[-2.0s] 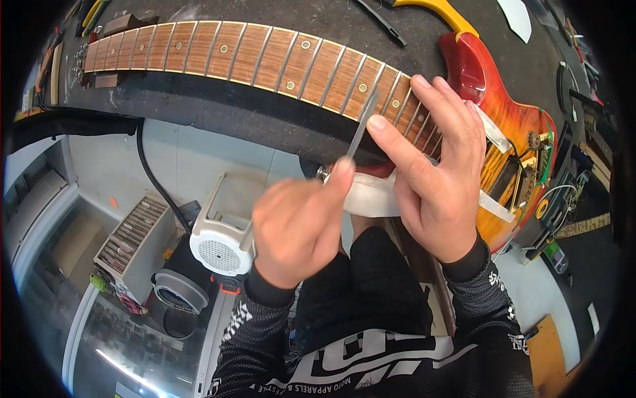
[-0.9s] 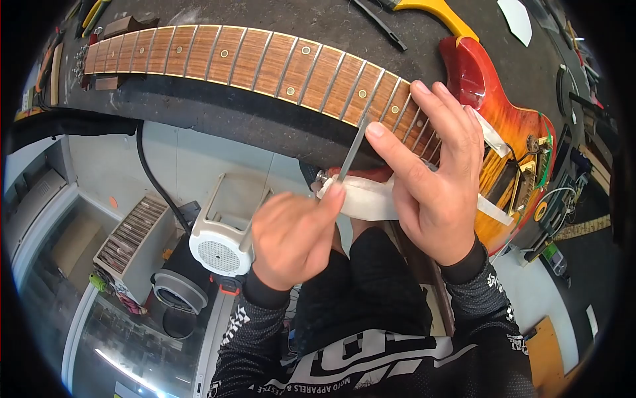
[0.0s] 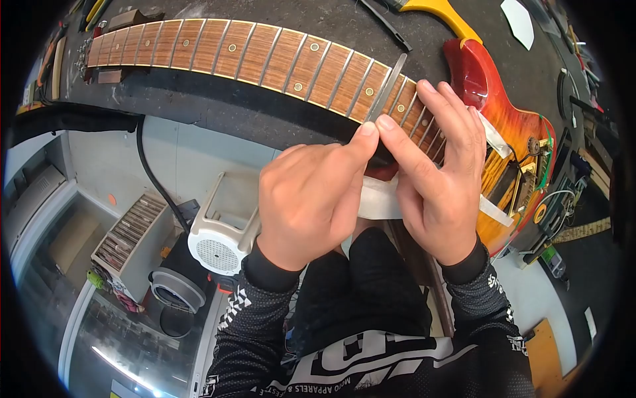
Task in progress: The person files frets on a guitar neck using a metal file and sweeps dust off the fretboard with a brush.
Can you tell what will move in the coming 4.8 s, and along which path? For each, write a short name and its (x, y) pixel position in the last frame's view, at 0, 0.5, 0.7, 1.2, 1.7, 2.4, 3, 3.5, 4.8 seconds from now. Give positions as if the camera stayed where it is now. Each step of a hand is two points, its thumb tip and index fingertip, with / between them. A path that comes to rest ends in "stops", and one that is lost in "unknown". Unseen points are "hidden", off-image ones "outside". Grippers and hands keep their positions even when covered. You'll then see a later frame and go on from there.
thin metal file: (382, 98) (356, 152) (384, 96) (356, 154) (350, 165) (356, 156) (349, 170) (355, 156) (375, 116)
left hand: (353, 163)/(370, 122) (326, 200)/(349, 159) (340, 174)/(367, 125) (322, 210)/(341, 180) (322, 216)/(341, 192) (329, 205)/(348, 172) (319, 219)/(339, 197) (327, 210)/(348, 175) (342, 184)/(364, 145)
right hand: (420, 163)/(379, 125) (424, 162)/(383, 123) (422, 163)/(380, 122) (424, 163)/(382, 123) (423, 162)/(384, 124) (424, 162)/(381, 123) (423, 162)/(382, 124) (424, 162)/(385, 119) (411, 162)/(383, 112)

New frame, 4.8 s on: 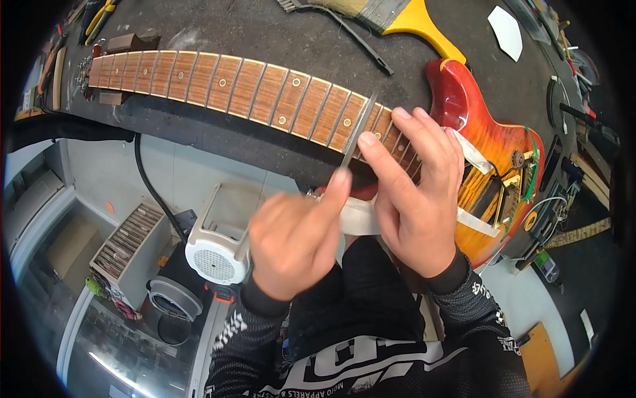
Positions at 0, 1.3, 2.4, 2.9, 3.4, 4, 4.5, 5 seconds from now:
thin metal file: (355, 141) (368, 109) (345, 159) (366, 114) (354, 143) (370, 103) (346, 161) (348, 159)
left hand: (325, 204)/(343, 171) (339, 182)/(360, 135) (322, 216)/(341, 181) (334, 189)/(355, 149) (326, 206)/(344, 171) (338, 183)/(359, 143) (323, 214)/(341, 185) (319, 217)/(338, 186)

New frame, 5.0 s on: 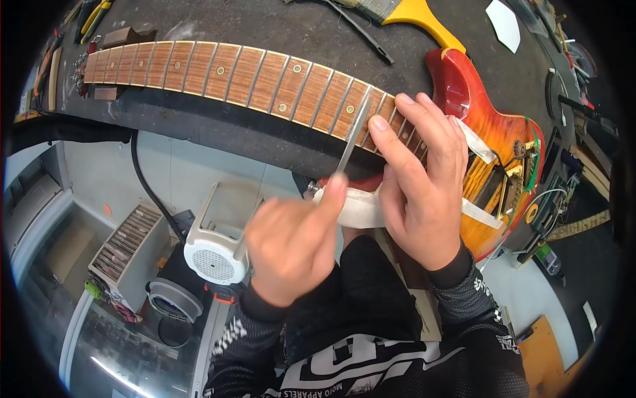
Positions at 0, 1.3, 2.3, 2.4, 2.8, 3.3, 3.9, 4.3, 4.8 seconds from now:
thin metal file: (350, 148) (343, 163) (351, 143) (337, 175) (346, 156) (336, 189) (344, 160) (333, 193) (367, 110)
left hand: (321, 210)/(341, 176) (318, 212)/(336, 181) (324, 195)/(343, 160) (310, 228)/(325, 197) (319, 211)/(336, 178) (309, 231)/(325, 217) (316, 212)/(334, 179) (307, 235)/(322, 220) (330, 189)/(349, 150)

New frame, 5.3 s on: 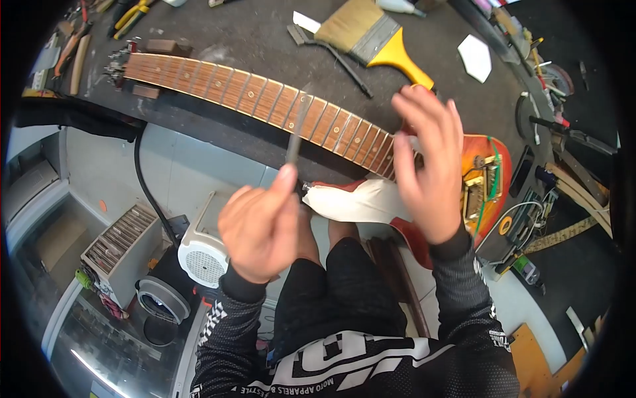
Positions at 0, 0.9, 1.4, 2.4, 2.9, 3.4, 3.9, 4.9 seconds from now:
thin metal file: (295, 142) (249, 328) (218, 365) outside outside outside outside outside
yellow-handled paintbrush: (381, 43) (418, 14) (354, 260) (367, 343) outside outside (229, 395) (251, 395)
left hand: (283, 194)/(288, 165) (267, 362)/(253, 347) (246, 390)/(226, 379) outside outside outside outside outside
right hand: (405, 137)/(399, 101) (441, 45)/(454, 28) (398, 269)/(403, 246) (439, 378)/(461, 315) outside outside outside/(268, 397) outside/(276, 393)

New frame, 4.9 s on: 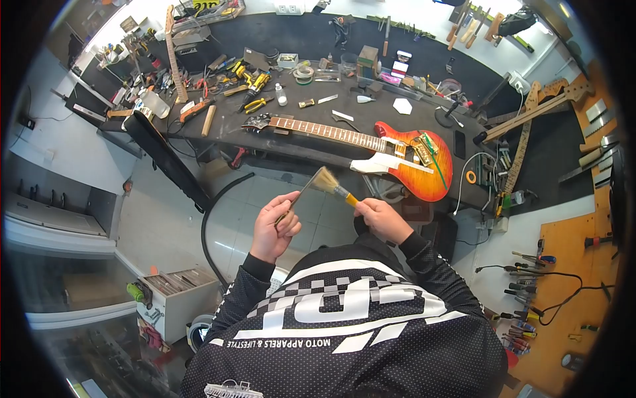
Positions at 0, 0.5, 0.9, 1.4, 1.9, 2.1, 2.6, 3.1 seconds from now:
thin metal file: (300, 193) (284, 196) (291, 199) (310, 185) (327, 161) (328, 161) (321, 149) (310, 143)
yellow-handled paintbrush: (343, 193) (339, 199) (334, 200) (335, 198) (376, 132) (333, 122) (395, 104) (356, 103)
left hand: (287, 201)/(299, 194) (274, 208)/(283, 198) (286, 216)/(288, 205) (304, 200)/(306, 189) (326, 175)/(324, 166) (330, 174)/(325, 166) (321, 156)/(319, 158) (307, 147)/(313, 147)
right hand: (357, 204)/(355, 216) (354, 208)/(354, 222) (349, 211)/(349, 222) (353, 205)/(356, 216) (386, 134)/(388, 134) (345, 127)/(348, 129) (403, 110)/(408, 111) (369, 108)/(367, 103)

